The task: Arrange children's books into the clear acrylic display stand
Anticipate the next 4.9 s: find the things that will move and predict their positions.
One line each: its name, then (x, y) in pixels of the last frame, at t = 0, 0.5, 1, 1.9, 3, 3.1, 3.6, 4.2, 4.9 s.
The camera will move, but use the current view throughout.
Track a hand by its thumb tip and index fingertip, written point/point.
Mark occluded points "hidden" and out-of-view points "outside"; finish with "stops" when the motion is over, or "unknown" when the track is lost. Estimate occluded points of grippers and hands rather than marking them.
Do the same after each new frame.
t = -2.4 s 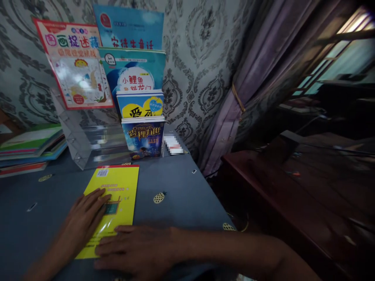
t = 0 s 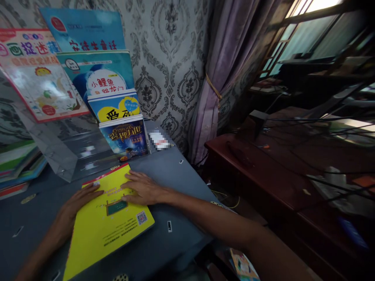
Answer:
yellow math workbook: (108, 215) (99, 173) (95, 164) (107, 164) (108, 166) (108, 166) (109, 167) (108, 168) (106, 170)
left hand: (97, 206)/(103, 192) (96, 179)/(92, 180) unknown
right hand: (121, 200)/(120, 188) (140, 159)/(124, 167) (132, 175)/(128, 173) (129, 176)/(128, 175) (124, 179)/(124, 174) stops

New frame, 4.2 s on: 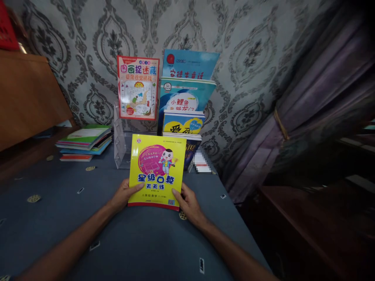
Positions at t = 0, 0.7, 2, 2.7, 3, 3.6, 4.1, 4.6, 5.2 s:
yellow math workbook: (156, 172) (156, 174) (140, 163) (137, 164) (138, 164) (137, 163) (149, 165) (145, 164) (127, 134)
left hand: (146, 185)/(150, 182) (145, 185)/(149, 184) (137, 173)/(137, 170) (137, 175)/(136, 170) (137, 175)/(137, 171) (136, 174)/(136, 170) (131, 172)/(131, 163) (129, 175)/(130, 173) (114, 144)/(116, 143)
right hand: (170, 191)/(166, 184) (171, 190)/(166, 184) (155, 183)/(150, 172) (158, 183)/(154, 172) (165, 181)/(156, 173) (165, 181)/(155, 177) (170, 175)/(163, 174) (165, 176)/(158, 177) (150, 142)/(143, 135)

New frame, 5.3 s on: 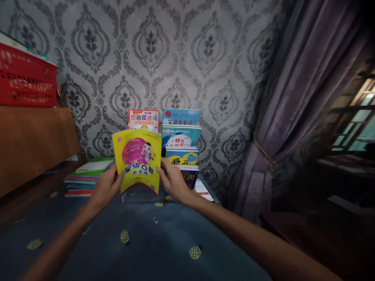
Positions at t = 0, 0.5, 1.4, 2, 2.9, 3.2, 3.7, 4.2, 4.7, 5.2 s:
yellow math workbook: (138, 161) (129, 105) (136, 113) (138, 113) (144, 119) (144, 120) (144, 122) (144, 128) stops
left hand: (126, 171)/(126, 169) (119, 118)/(118, 118) (126, 123)/(126, 120) (128, 124)/(129, 120) (131, 128)/(132, 125) (131, 128)/(131, 126) (132, 123)/(130, 128) (132, 130)/(128, 136) (130, 131)/(130, 129) (130, 134)/(133, 131)
right hand: (157, 167)/(151, 162) (154, 109)/(149, 106) (158, 118)/(153, 117) (154, 109)/(152, 106) (160, 97)/(158, 95) (158, 96)/(156, 96) (162, 101)/(157, 100) (164, 105)/(155, 105) (161, 106)/(155, 106) (158, 110)/(156, 108)

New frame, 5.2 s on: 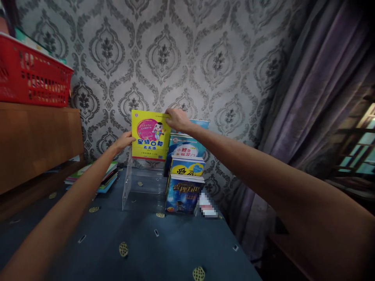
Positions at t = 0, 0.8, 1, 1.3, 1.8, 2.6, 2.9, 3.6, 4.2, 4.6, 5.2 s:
left hand: (137, 139)/(140, 137) (140, 129)/(141, 134) (140, 129)/(140, 135) (140, 129)/(141, 135) (139, 128)/(140, 134) (139, 129)/(138, 133) (136, 123)/(131, 122) (144, 122)/(141, 127) (142, 123)/(142, 126) (144, 124)/(143, 124) (140, 124)/(136, 124)

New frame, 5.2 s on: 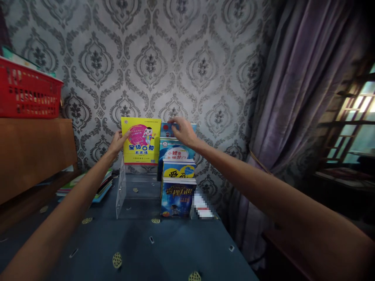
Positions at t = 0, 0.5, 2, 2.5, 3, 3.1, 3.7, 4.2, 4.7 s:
green book with white text panel: (76, 181) (76, 181) hidden (68, 250) (70, 264) (72, 271) (127, 276) (133, 267) (133, 266)
left hand: (130, 130)/(126, 131) (108, 171)/(106, 172) unknown
right hand: (173, 126)/(166, 124) (149, 248)/(138, 256) (145, 266)/(133, 277) (144, 267)/(133, 277) (146, 267)/(135, 275) (145, 267)/(135, 273) (157, 252)/(151, 247) (162, 250)/(154, 242) (163, 240)/(155, 235)

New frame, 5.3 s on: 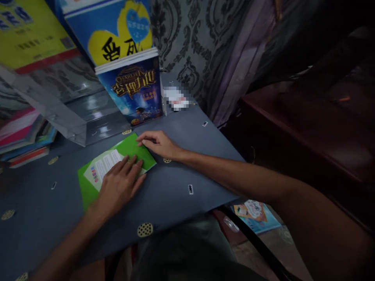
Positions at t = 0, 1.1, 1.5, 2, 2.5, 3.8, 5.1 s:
green book with white text panel: (113, 170) (121, 164) (121, 166) (117, 171) (120, 177) (109, 184) (105, 182)
left hand: (145, 175)/(143, 161) (147, 162)/(146, 156) (148, 165)/(146, 156) (132, 168)/(131, 154) (114, 174)/(112, 160) (119, 221)/(128, 205) (121, 211)/(123, 198)
right hand: (142, 140)/(135, 141) (158, 138)/(151, 139) (157, 141)/(151, 143) (154, 167)/(153, 166) (150, 151)/(149, 154) (137, 160)/(130, 161) (134, 191)/(127, 198)

